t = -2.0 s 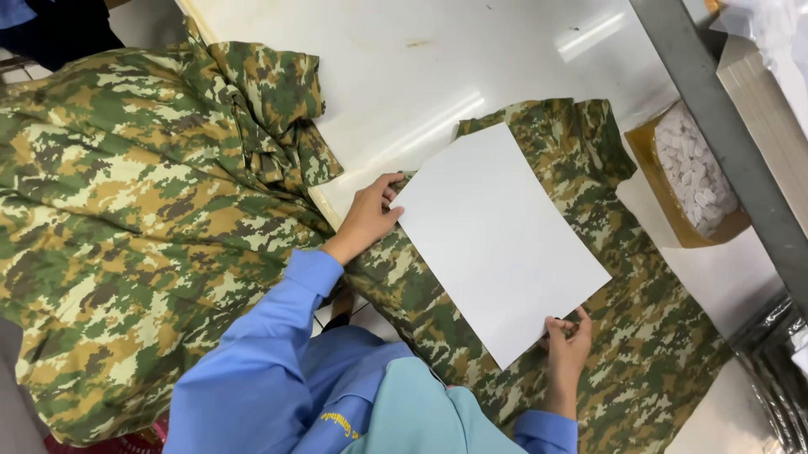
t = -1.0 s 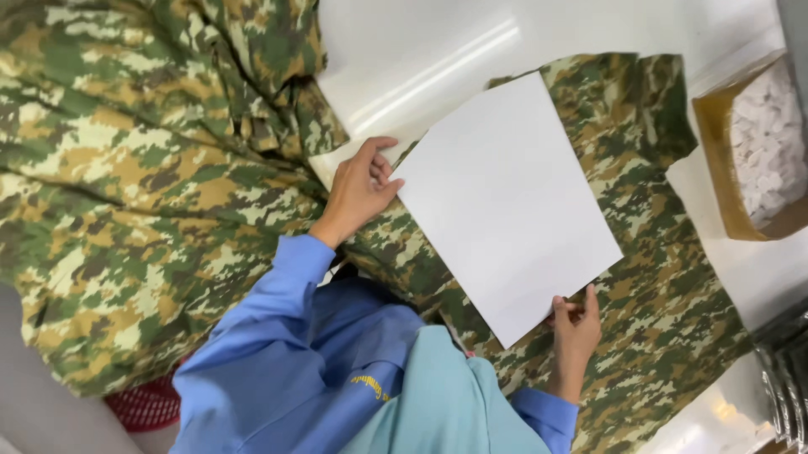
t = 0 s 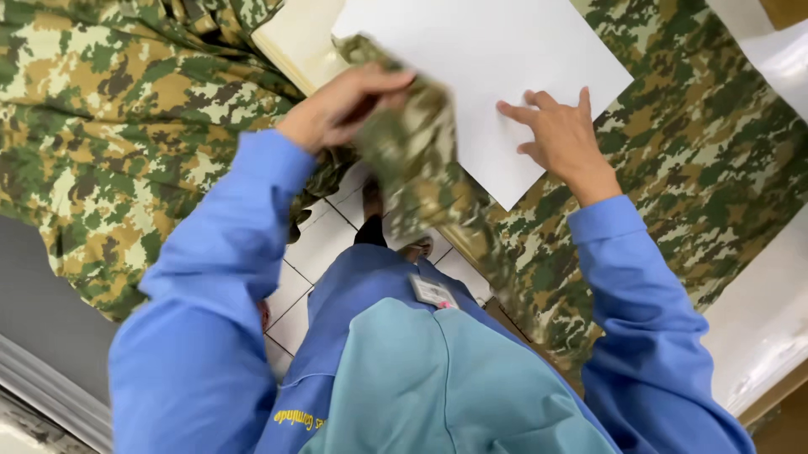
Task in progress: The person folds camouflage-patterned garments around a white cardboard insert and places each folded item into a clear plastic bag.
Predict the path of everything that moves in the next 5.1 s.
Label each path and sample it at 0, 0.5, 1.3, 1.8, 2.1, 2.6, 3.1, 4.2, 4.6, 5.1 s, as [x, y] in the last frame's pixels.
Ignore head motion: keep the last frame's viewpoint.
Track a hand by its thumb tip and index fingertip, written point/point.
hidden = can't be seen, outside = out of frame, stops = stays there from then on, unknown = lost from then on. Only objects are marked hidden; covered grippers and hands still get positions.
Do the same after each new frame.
camouflage T-shirt: [619, 164] [605, 159] [561, 146] [539, 142] [537, 145] [535, 152] [507, 151] [586, 207] [600, 207] [595, 211]
white cardboard insert: [492, 63] outside stops
left hand: [419, 81]/[394, 107] [360, 30]/outside [556, 123]/[555, 113] [561, 137]/[595, 115] [600, 53]/[632, 29] outside [485, 122]/[499, 112] [451, 114]/[468, 103] [464, 86]/[470, 65] [484, 60]/[475, 71]
right hand: [524, 152]/[508, 111] [556, 126]/[553, 121] [632, 352]/[660, 337] [741, 299]/[774, 290] [784, 261]/outside outside [720, 291]/[720, 280] [554, 202]/[550, 176] [515, 138]/[521, 139] [487, 98]/[490, 77]

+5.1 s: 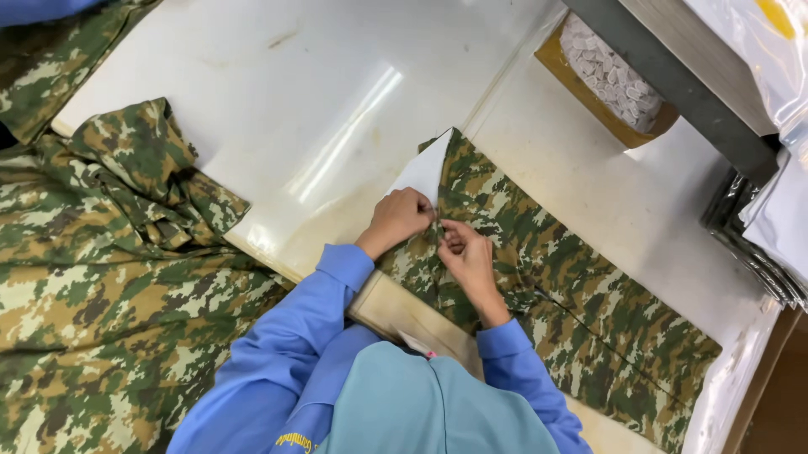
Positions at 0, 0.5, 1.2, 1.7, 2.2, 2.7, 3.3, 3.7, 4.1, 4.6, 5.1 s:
camouflage T-shirt: [549, 290] [561, 296] [557, 274] [532, 236] [534, 315] [531, 293] [528, 286] [533, 301] [542, 274] [544, 283] [546, 276]
white cardboard insert: [423, 170] [423, 170] [423, 170] [423, 170] [423, 170] [430, 153] [430, 156] [434, 157] [371, 133] [314, 151] [314, 151]
small white plastic clip: hidden hidden hidden hidden [446, 212] [426, 197] [430, 202] [415, 195] [401, 188] stops
left hand: [434, 215]/[429, 223] [432, 206]/[429, 214] [444, 201]/[435, 213] [439, 200]/[427, 211] [432, 217]/[428, 211] [425, 206]/[423, 200] [429, 211]/[430, 199] [427, 210]/[433, 202] [398, 190]/[402, 164] [556, 285]/[553, 279] [544, 287]/[551, 285]
right hand: [444, 244]/[441, 226] [439, 232]/[439, 212] [619, 91]/[607, 69] [643, 43]/[675, 29] [452, 208]/[442, 200] [426, 191]/[424, 199] [443, 192]/[426, 199] [442, 196]/[433, 206] [531, 256]/[517, 236] [522, 316]/[535, 294] [669, 368]/[679, 377]

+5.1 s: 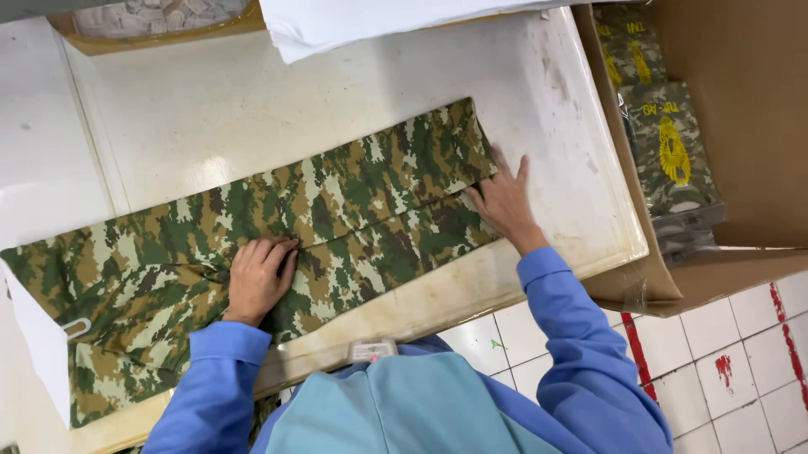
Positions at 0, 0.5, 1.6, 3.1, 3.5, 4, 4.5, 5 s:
camouflage T-shirt: [278, 246] [283, 244] [270, 254] [81, 371] [33, 388] [92, 358] [224, 306] [233, 299]
white cardboard insert: [42, 347] [42, 347] [42, 347] [42, 347] [42, 347] [34, 306] [201, 184] [200, 185]
left hand: [292, 252]/[294, 244] [338, 242]/[338, 226] [441, 129]/[439, 108] outside outside outside [86, 261]/[95, 245] [104, 257]/[106, 249]
right hand: [468, 187]/[488, 181] [502, 177]/[502, 162] [494, 249]/[481, 241] outside outside outside [261, 185]/[251, 179] [264, 173]/[243, 168]

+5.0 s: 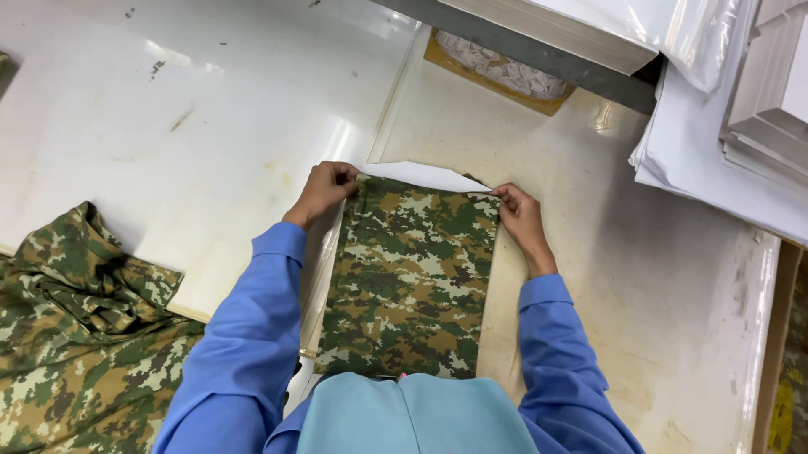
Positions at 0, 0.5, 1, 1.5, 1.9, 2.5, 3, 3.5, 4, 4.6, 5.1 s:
camouflage T-shirt: [410, 280] [411, 274] [410, 276] [415, 257] [489, 197] [452, 234] [449, 234] [441, 244] [436, 252] stops
white cardboard insert: [423, 177] [424, 175] [421, 173] [445, 142] [464, 292] [437, 331] [435, 330] [431, 353] hidden hidden hidden
left hand: [357, 188]/[361, 183] [360, 174]/[363, 174] [363, 175]/[352, 159] [373, 148]/[369, 135] [369, 269]/[369, 268] [421, 344]/[433, 323] [417, 341]/[424, 315] [423, 349]/[420, 332] [411, 344]/[417, 344] [411, 347]/[415, 348] [412, 366]/[414, 365]
right hand: [501, 209]/[490, 195] [500, 199]/[490, 194] [488, 196]/[494, 195] [514, 181]/[524, 170] [573, 320]/[577, 323] [501, 372]/[480, 350] [471, 258]/[458, 245] [473, 159]/[474, 155] [490, 141]/[485, 144] [465, 155]/[461, 159] [472, 149]/[464, 149]

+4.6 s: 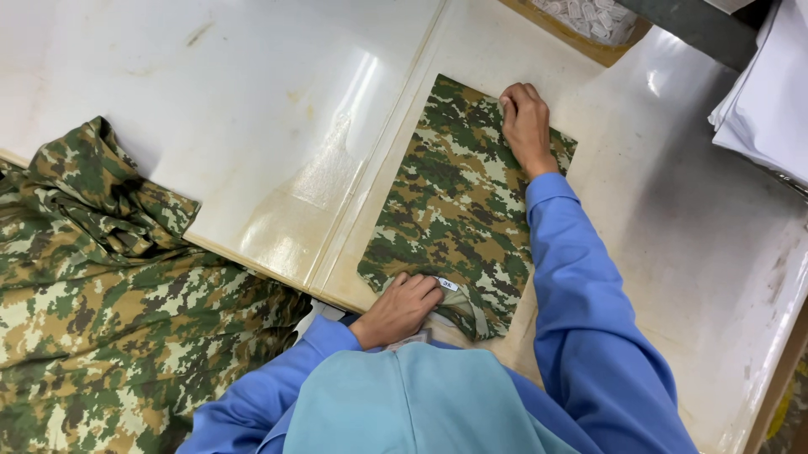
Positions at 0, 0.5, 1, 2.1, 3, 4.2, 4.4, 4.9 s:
camouflage T-shirt: [467, 208] [463, 204] [466, 210] [469, 210] [469, 213] [466, 232] stops
left hand: [429, 298]/[433, 300] [428, 317]/[431, 317] [451, 329]/[453, 325] [451, 329]/[476, 332] [401, 312]/[409, 309] [397, 286]/[403, 234] [354, 208]/[344, 167] [354, 176]/[337, 140]
right hand: [507, 99]/[502, 104] [514, 94]/[506, 94] [556, 139]/[555, 135] [594, 146]/[582, 139] [425, 157]/[420, 123] [511, 318]/[538, 261] [705, 154]/[710, 114] outside

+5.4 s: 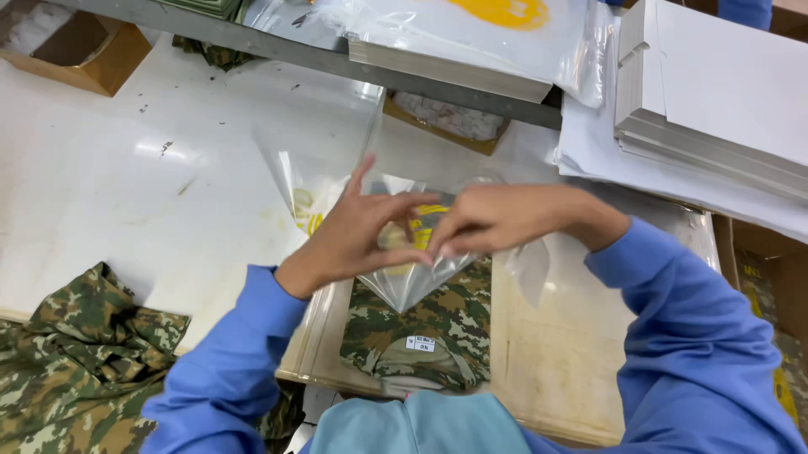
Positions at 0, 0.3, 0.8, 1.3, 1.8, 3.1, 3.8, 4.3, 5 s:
clear plastic bag with yellow emblem: [379, 227] [448, 249] [415, 313] [503, 244] [512, 252] [484, 265] [481, 179] [446, 253] [473, 210]
left hand: [429, 260]/[425, 192] [417, 146]/[418, 163] [439, 227]/[422, 227] [507, 161]/[441, 140] [442, 199]/[481, 180] [456, 224]/[457, 163] [371, 120]/[402, 109] [411, 297]/[423, 270] [441, 290]/[438, 262]
right hand: [445, 245]/[432, 253] [587, 233]/[597, 118] [511, 230]/[489, 214] [574, 161]/[617, 179] [495, 196]/[512, 202] [501, 202]/[516, 216] [633, 163]/[643, 147] [432, 331]/[448, 262] [511, 255]/[514, 242]

